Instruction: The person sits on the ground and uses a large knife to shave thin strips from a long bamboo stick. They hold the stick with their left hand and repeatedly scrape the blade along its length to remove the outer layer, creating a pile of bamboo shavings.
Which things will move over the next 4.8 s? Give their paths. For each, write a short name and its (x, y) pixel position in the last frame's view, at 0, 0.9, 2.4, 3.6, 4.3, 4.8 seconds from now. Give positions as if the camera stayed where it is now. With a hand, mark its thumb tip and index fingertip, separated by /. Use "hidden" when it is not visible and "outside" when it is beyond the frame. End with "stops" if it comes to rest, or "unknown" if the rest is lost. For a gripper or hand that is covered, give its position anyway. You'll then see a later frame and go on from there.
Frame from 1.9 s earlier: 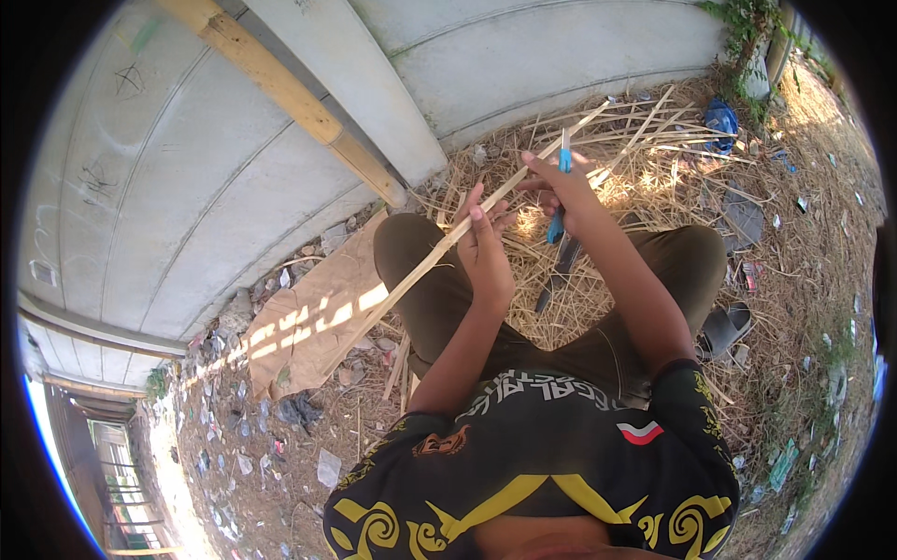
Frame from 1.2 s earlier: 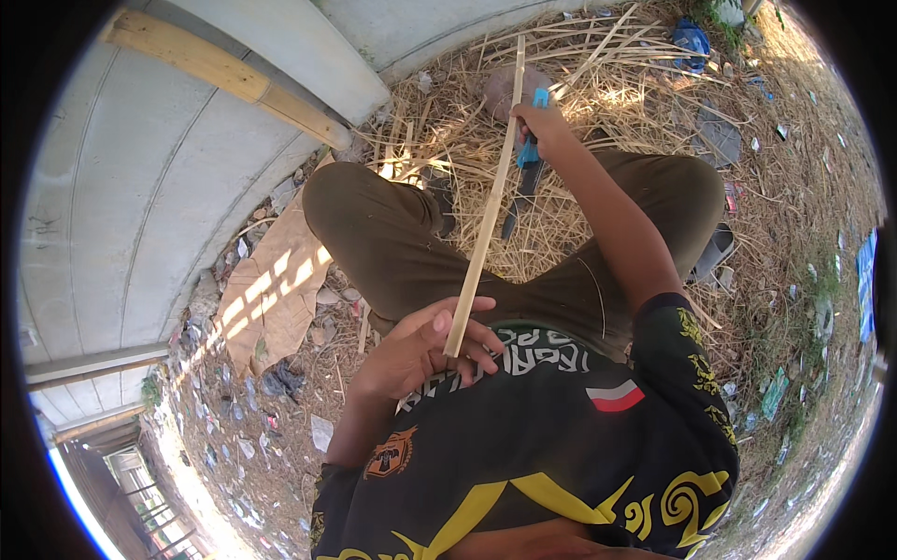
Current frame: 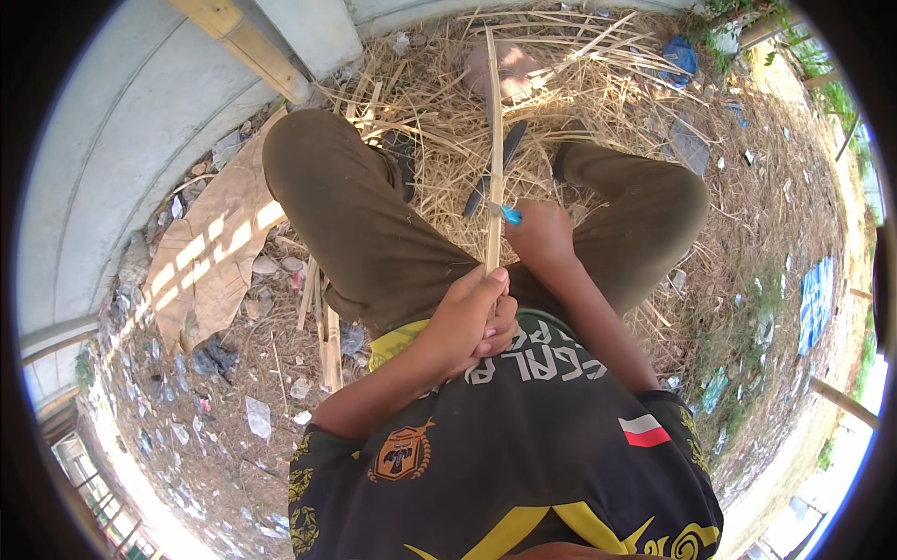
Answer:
long bamboo strip: (498, 165) (482, 154) (469, 160) stops
blue utility cutter: (514, 217) (502, 201) (492, 228) (482, 215) (492, 226) (488, 224)
left hand: (500, 266)/(504, 287) (485, 252)/(489, 268) (468, 250)/(465, 280) (455, 244)/(447, 271) (463, 250)/(462, 278) (464, 247)/(463, 274)
right hand: (511, 218)/(516, 222) (496, 209)/(507, 214) (485, 228)/(495, 231) (482, 215)/(494, 220) (497, 230)/(507, 232) (486, 227)/(498, 233)

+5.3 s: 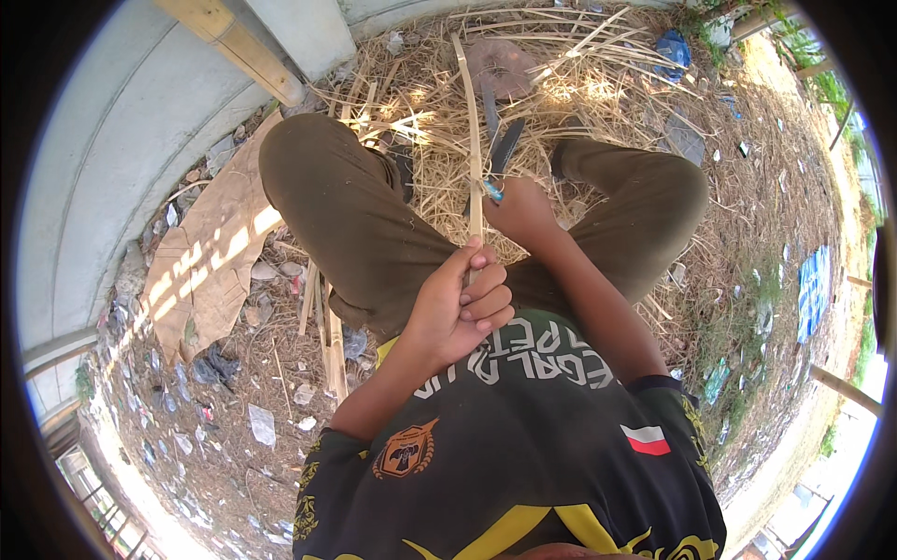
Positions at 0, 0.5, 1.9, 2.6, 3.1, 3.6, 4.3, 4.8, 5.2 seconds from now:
long bamboo strip: (475, 161) (439, 162) (453, 149) (469, 128) (467, 134) (460, 134) (462, 125) (486, 160) (472, 272)
blue utility cutter: (495, 193) (508, 221) (537, 241) stops
large dark machete: (500, 154) (500, 154) (536, 123) (504, 72) (429, 124) (429, 120) (434, 115) (426, 113) (339, 198)
left hand: (476, 240)/(479, 267) (411, 250)/(438, 275) (418, 239)/(420, 279) (440, 195)/(454, 225) (441, 199)/(447, 226) (437, 196)/(442, 221) (459, 198)/(436, 199) (458, 245)/(451, 239) (401, 436)/(366, 468)
right hand: (490, 203)/(503, 207) (508, 239)/(512, 228) (537, 119)/(531, 138) (494, 143)/(505, 161) (478, 185)/(490, 183) (476, 181)/(488, 183) (474, 179)/(489, 186) (473, 197)/(483, 204) (456, 283)/(467, 273)

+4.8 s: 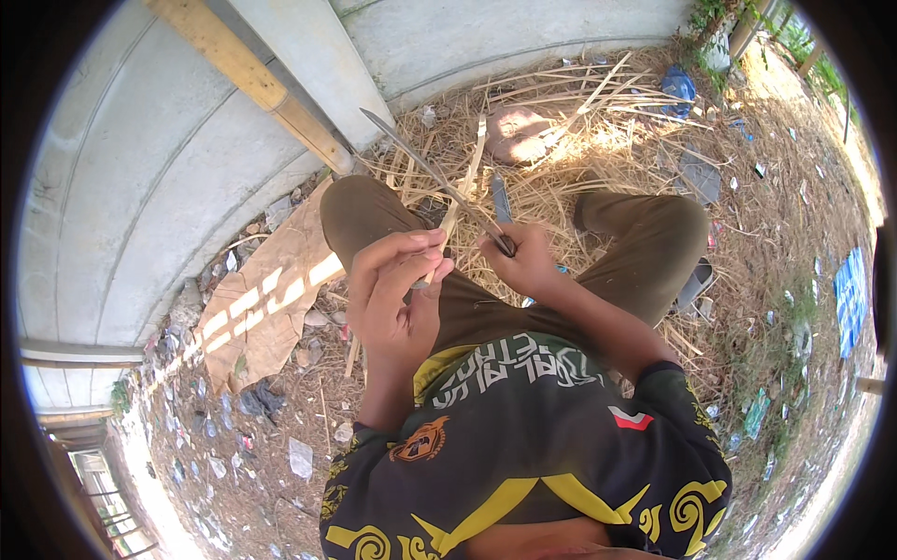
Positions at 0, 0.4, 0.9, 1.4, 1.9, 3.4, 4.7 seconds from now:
long bamboo strip: (458, 203) (438, 264) (449, 291) (452, 217) (454, 213) (471, 203) (456, 181)
large dark machete: (440, 179) (374, 242) (351, 278) (417, 198) (420, 214) (441, 177) (417, 173)
left hand: (447, 264)/(437, 255) (393, 384)/(359, 386) (385, 452)/(346, 443) (441, 291)/(436, 284) (448, 297)/(441, 291) (471, 288)/(471, 277) (439, 226)/(430, 222)
right hand: (483, 244)/(493, 250) (464, 308)/(474, 300) (470, 320)/(480, 315) (459, 271)/(466, 283) (460, 273)/(467, 284) (469, 254)/(479, 267) (469, 249)/(475, 256)

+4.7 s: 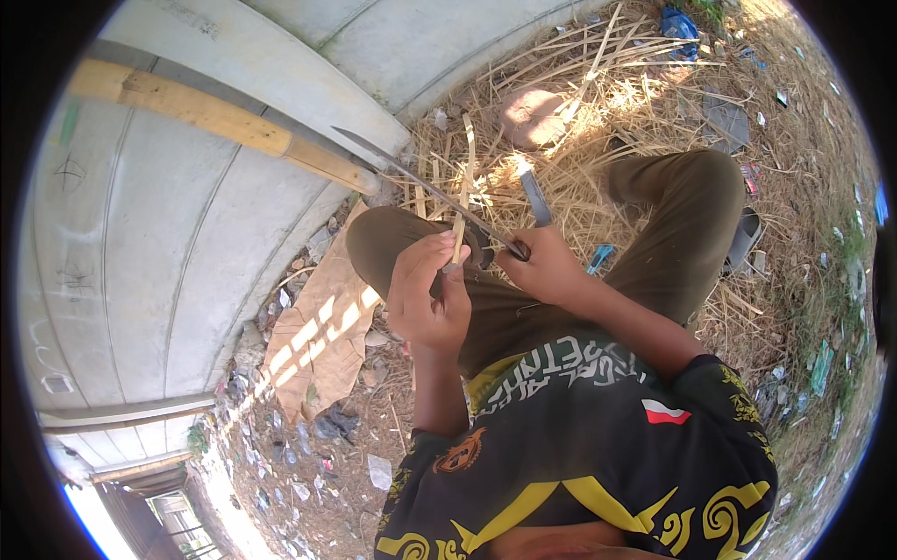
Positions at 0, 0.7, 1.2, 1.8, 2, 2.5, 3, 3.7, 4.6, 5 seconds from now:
long bamboo strip: (464, 199) (461, 190) (448, 187) (450, 184) (445, 176) (452, 153) (451, 147) (485, 162) (404, 141) (412, 171)
large dark machete: (432, 189) (438, 159) (413, 163) (409, 170) (416, 151) (396, 158) (389, 150) (472, 148) (416, 154) (395, 170)
left hand: (458, 249)/(446, 249) (442, 229)/(433, 223) (427, 228)/(413, 224) (429, 224)/(412, 218) (419, 216)/(403, 212) (405, 196)/(397, 190) (407, 183)/(398, 174) (444, 191)/(431, 182) (254, 186)/(300, 185) (302, 195)/(323, 253)
right hand: (501, 256)/(510, 259) (493, 226)/(505, 228) (475, 217)/(484, 217) (480, 203)/(491, 207) (461, 217)/(474, 226) (459, 213)/(470, 219) (468, 201)/(479, 207) (503, 186)/(511, 189) (464, 201)/(474, 206) (471, 207)/(479, 207)

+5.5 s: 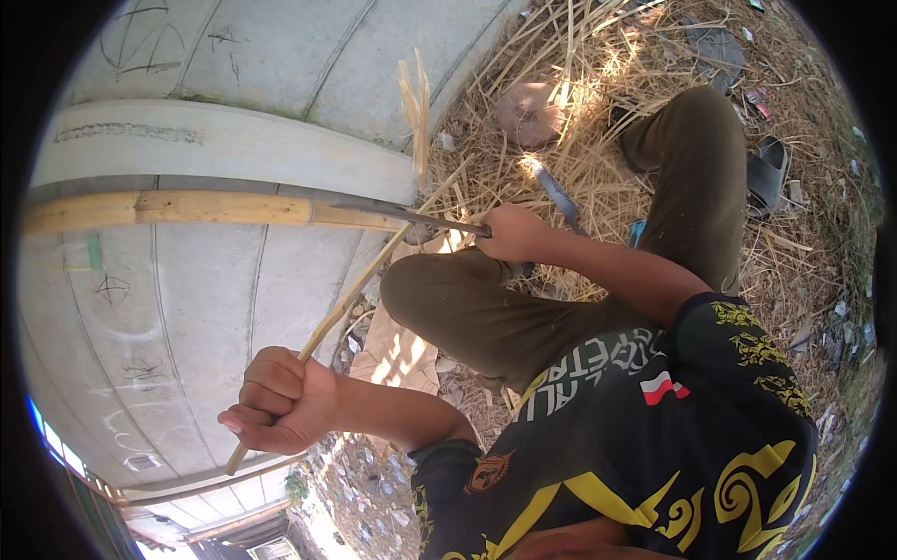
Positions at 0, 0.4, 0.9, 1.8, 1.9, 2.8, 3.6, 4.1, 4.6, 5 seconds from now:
long bamboo strip: (357, 287) (348, 334) (317, 336) (302, 361) (309, 394) (296, 376) (294, 334) (356, 322) (389, 311) (359, 345)
blue utility cutter: (638, 231) (638, 231) (638, 231) (638, 231) (638, 231) (638, 231) (638, 231) (638, 231) (609, 224) (577, 217)
large dark machete: (416, 218) (464, 199) (414, 222) (406, 218) (405, 254) (571, 171) (586, 182) (595, 183) (585, 172) (573, 179)
left hand: (217, 426)/(267, 422) (193, 496)/(238, 509) (173, 536)/(213, 535) outside outside (240, 549)/(260, 545) (251, 522)/(280, 518) (299, 552)/(325, 540) (353, 527)/(366, 514) (346, 514)/(361, 495)
right hand: (485, 244)/(494, 240) (517, 220)/(525, 218) (481, 240)/(491, 235) (481, 232)/(490, 225) (487, 234)/(493, 222) (577, 202)/(587, 197) (623, 236)/(625, 226) (635, 263)/(636, 253) (628, 247)/(624, 238) (563, 196)/(568, 184)

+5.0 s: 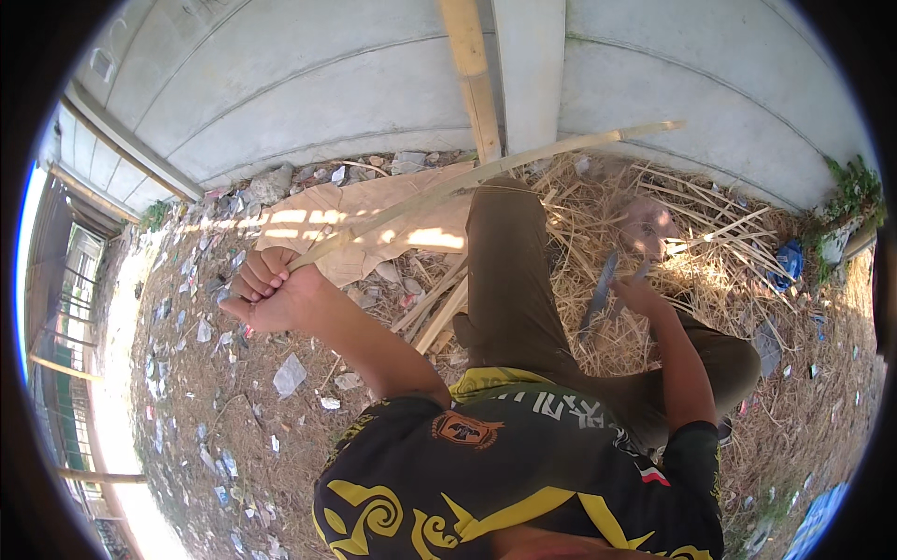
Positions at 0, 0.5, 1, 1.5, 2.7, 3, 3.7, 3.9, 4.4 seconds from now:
long bamboo strip: (442, 189) (599, 284) (656, 281) (620, 283) (638, 252) (673, 315) (640, 246) (653, 233) (664, 284)
blue utility cutter: (644, 316) (659, 276) (687, 289) (669, 294) (644, 272) (742, 283) (650, 272) (664, 264) (725, 259)
left hand: (226, 293)/(267, 294) (533, 381)/(525, 347) (610, 295)/(609, 309) (599, 290)/(597, 311) (611, 286)/(597, 293) (590, 349)/(578, 350) (582, 307)/(567, 312) (583, 313)/(570, 318) (553, 363)/(538, 366)
right hand: (620, 292)/(626, 291) (690, 217)/(670, 216) (707, 243)/(704, 234) (665, 266)/(662, 270) (645, 265)/(649, 266) (717, 275)/(715, 284) (642, 248)/(645, 254) (657, 241)/(655, 247) (703, 257)/(702, 268)

